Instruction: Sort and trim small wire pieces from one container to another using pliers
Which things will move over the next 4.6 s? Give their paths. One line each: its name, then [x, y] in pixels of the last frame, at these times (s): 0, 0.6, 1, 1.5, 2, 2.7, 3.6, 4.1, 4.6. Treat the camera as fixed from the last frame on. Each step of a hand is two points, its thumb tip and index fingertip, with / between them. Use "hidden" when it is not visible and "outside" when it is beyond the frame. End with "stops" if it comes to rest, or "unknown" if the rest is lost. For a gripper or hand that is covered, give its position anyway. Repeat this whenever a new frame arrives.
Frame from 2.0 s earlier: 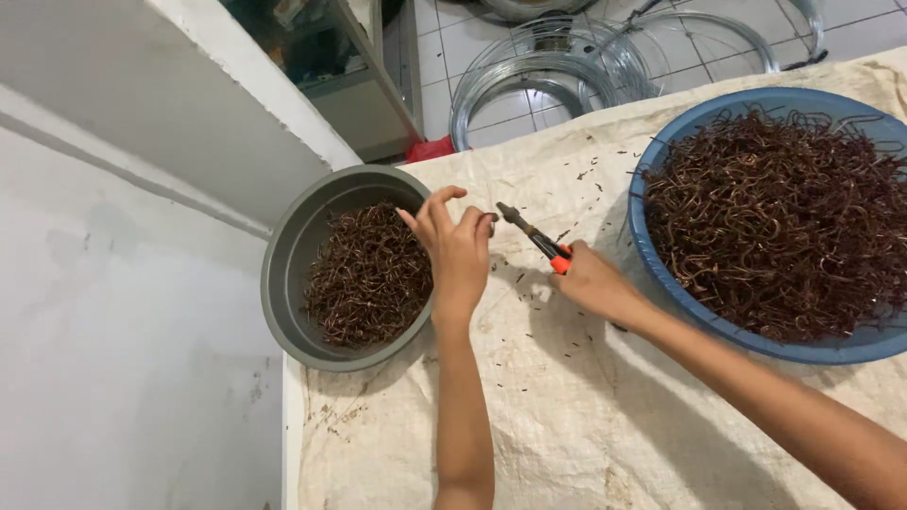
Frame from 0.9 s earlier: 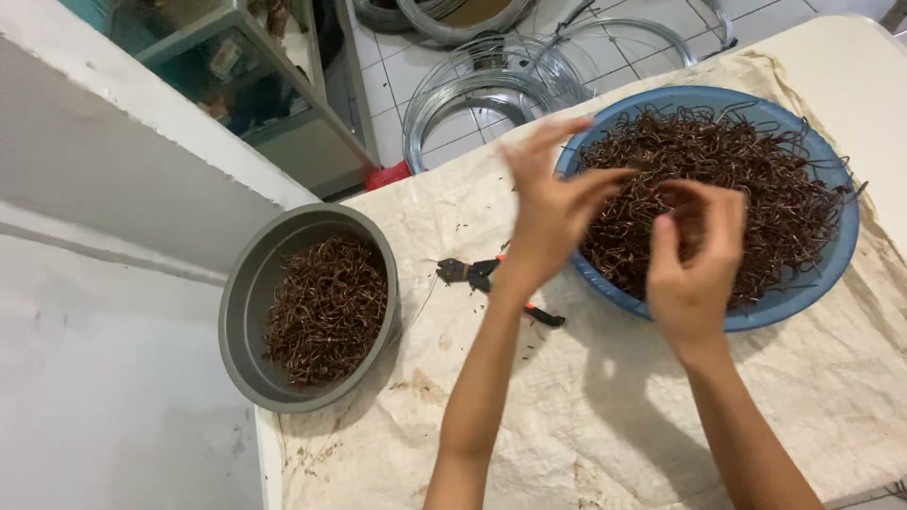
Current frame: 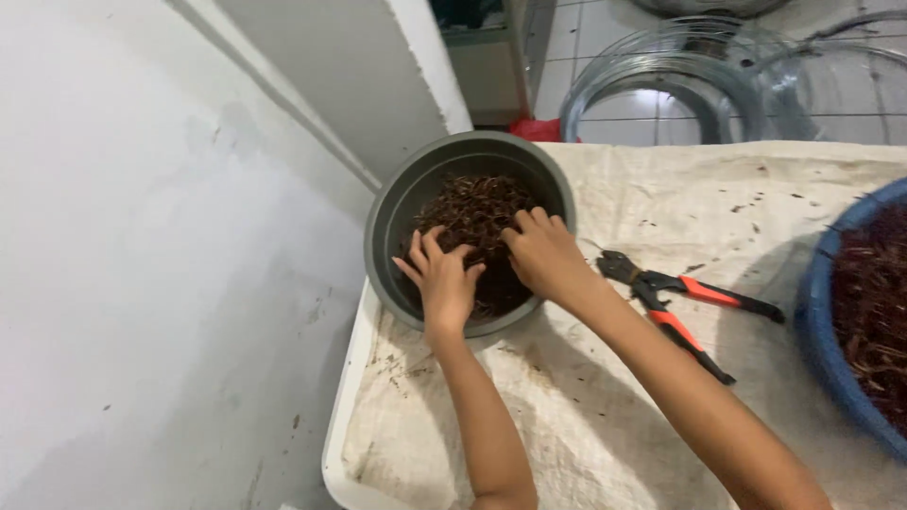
left hand: [484, 257]/[470, 247] [452, 263]/[440, 251] [446, 275]/[431, 264] [467, 250]/[458, 251] [465, 245]/[459, 246] [459, 267]/[447, 263] [451, 258]/[439, 255] [438, 261]/[431, 258] [442, 258]/[432, 246]
right hand: [515, 256]/[510, 237] [507, 262]/[503, 246] [494, 268]/[488, 255] [488, 269]/[481, 246] [492, 247]/[491, 250] [502, 266]/[496, 247] [483, 264]/[487, 260] [461, 248]/[457, 242] [464, 252]/[455, 247]

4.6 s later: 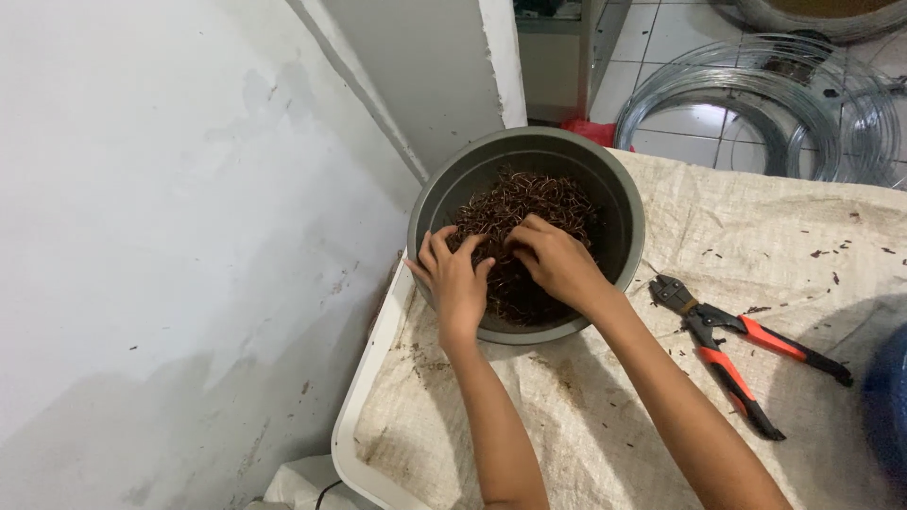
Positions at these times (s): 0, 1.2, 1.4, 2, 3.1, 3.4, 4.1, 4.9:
small bent brown wire piece: hidden hidden hidden hidden [524, 222] [591, 234] [760, 300] [727, 280]
left hand: [492, 256]/[483, 241] [482, 265]/[474, 265] [480, 255]/[470, 256] [482, 229]/[481, 236] [526, 231]/[519, 231] [574, 237]/[562, 231] [736, 298]/[728, 292] [708, 282]/[695, 277]
right hand: [518, 254]/[509, 246] [518, 291]/[508, 273] [517, 290]/[507, 272] [505, 261]/[499, 248] [530, 226]/[523, 212] [606, 232]/[611, 218] [775, 289]/[769, 278] [744, 343]/[768, 332]

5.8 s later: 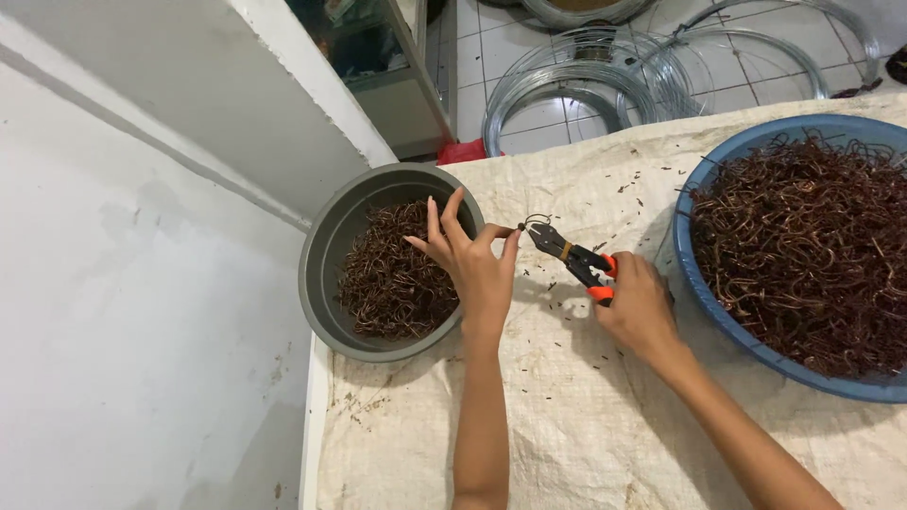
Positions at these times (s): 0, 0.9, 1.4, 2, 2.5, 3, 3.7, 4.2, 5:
small bent brown wire piece: [530, 222] [535, 217] [536, 216] [540, 220] [528, 218] [517, 227] [522, 240] [530, 240] [531, 230]
left hand: [518, 231]/[509, 236] [539, 231]/[525, 233] [530, 230]/[522, 222] [532, 225]/[525, 225] [523, 223]/[517, 227] [518, 234]/[507, 239] [521, 249]/[512, 253] [527, 248]/[516, 253] [523, 231]/[517, 229]
right hand: [593, 299]/[609, 264] [582, 308]/[592, 282] [584, 315]/[580, 304] [585, 318]/[582, 297] [586, 309]/[595, 273] [591, 303]/[601, 262] [594, 300]/[601, 251] [594, 296]/[603, 259] [577, 317]/[574, 303]

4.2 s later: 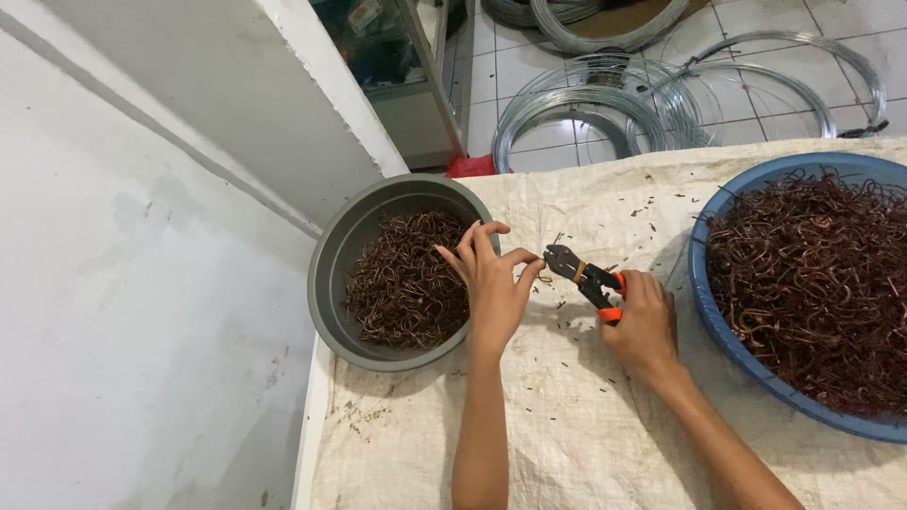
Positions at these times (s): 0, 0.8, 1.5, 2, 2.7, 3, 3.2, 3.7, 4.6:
small bent brown wire piece: [548, 256] [551, 246] [554, 241] [555, 241] [551, 238] [548, 239] [550, 239] stops
left hand: [545, 263]/[534, 268] [543, 246]/[536, 244] [549, 244]/[540, 241] [548, 243]/[541, 243] [546, 240]/[536, 238] [541, 242]/[531, 239] [543, 241]/[535, 241] stops
right hand: [606, 316]/[617, 280] [589, 337]/[586, 322] [587, 335]/[583, 319] [600, 332]/[591, 307] [592, 315]/[580, 280] [579, 330]/[576, 290] [589, 326]/[586, 301] stops

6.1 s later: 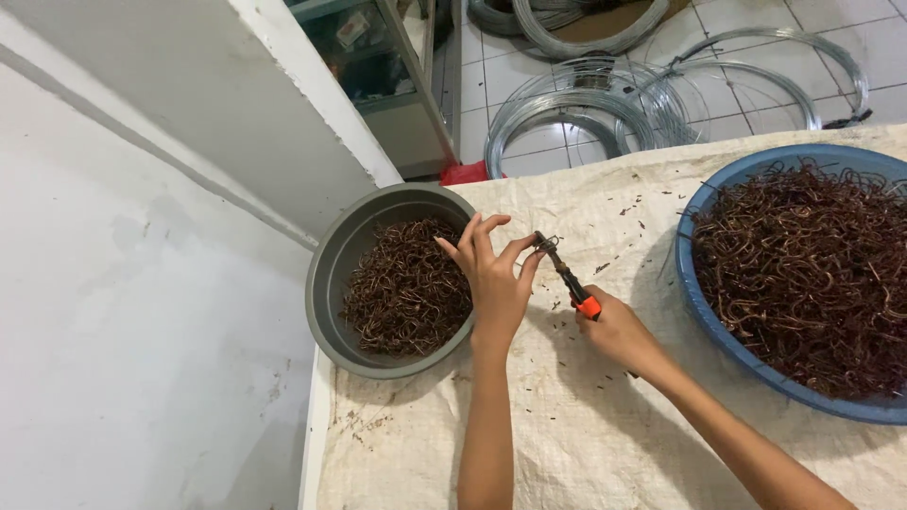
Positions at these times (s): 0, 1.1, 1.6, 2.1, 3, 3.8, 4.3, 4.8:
black and orange cutting pliers: [571, 280] [577, 285] [590, 278] [593, 275] [584, 293] stops
small bent brown wire piece: [546, 242] [552, 245] [544, 270] [542, 274] [537, 263] hidden hidden hidden
left hand: [544, 249]/[534, 243] [558, 259]/[540, 243] [547, 274]/[537, 271] [541, 287]/[537, 277] [537, 277]/[529, 273] [768, 247]/[781, 229] [489, 286]/[476, 268] [417, 315]/[404, 306]
right hand: [577, 321]/[576, 307] [573, 323]/[582, 311] [610, 314]/[611, 291] [606, 295]/[616, 282] [568, 302]/[585, 277] [827, 283]/[847, 249] [544, 303]/[526, 293] [461, 283]/[459, 279]

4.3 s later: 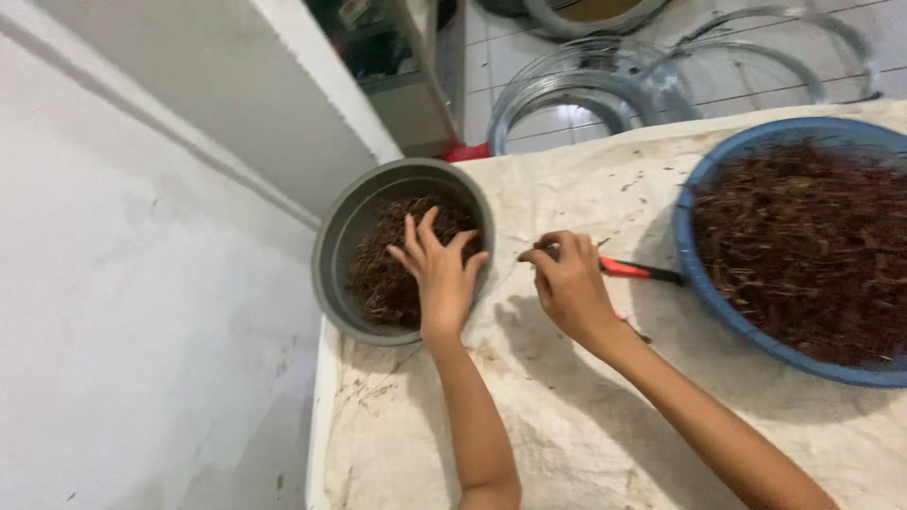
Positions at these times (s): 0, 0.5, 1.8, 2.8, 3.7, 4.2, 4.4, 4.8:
left hand: [487, 254]/[475, 236] [418, 285]/[405, 276] [417, 256]/[417, 255] [405, 251]/[400, 256] [380, 253]/[376, 257] [420, 267]/[414, 259] stops
right hand: [541, 271]/[524, 261] [461, 254]/[458, 251] [427, 239]/[429, 236] [429, 243]/[441, 240] [442, 263]/[434, 247] [437, 257]/[431, 239] [437, 256]/[433, 238] [441, 247]/[442, 236]

